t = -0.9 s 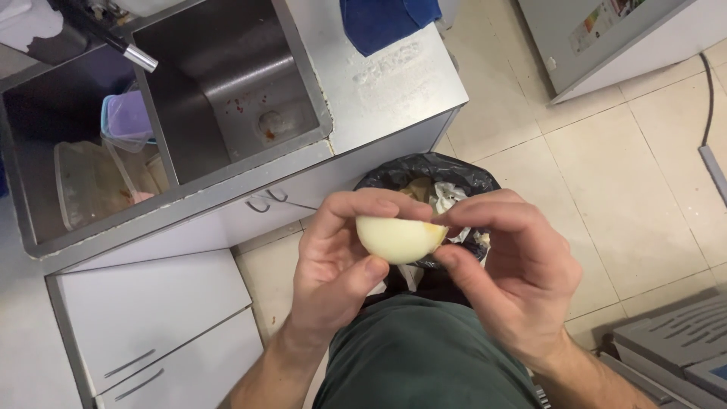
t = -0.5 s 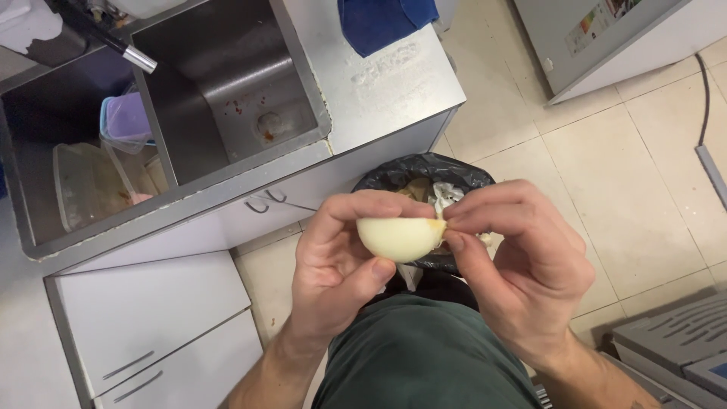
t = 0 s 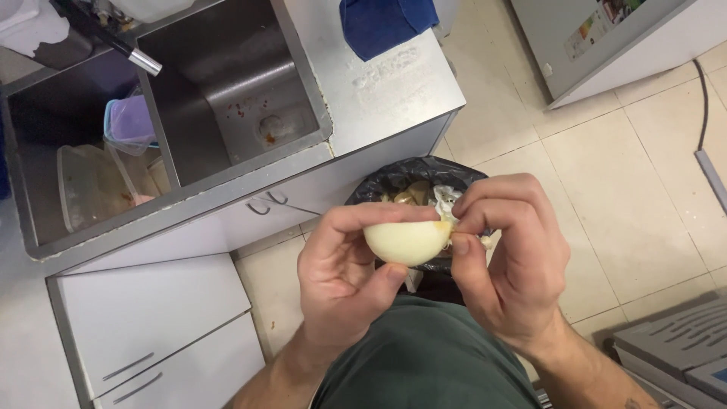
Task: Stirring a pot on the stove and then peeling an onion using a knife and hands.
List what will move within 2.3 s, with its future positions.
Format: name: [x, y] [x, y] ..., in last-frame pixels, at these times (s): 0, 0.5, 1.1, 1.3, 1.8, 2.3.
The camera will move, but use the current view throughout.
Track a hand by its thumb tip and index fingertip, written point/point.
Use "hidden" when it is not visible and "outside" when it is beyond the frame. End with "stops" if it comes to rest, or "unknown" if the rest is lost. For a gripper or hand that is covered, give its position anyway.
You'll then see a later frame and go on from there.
peeled onion half: [406, 241] [404, 223] [397, 213] [395, 211] [347, 230] [284, 316]
scrap of onion skin: [448, 231] [449, 237] [463, 218] [468, 204] hidden hidden
left hand: [404, 263]/[396, 220] [379, 235]/[382, 198] [384, 235]/[370, 206] [372, 219]/[370, 205] [329, 235]/[331, 228] [315, 318]/[267, 305]
right hand: [464, 230]/[463, 228] [463, 252]/[459, 247] [477, 220]/[476, 216] [476, 198]/[480, 193] [438, 196]/[437, 196] [369, 245]/[369, 239]

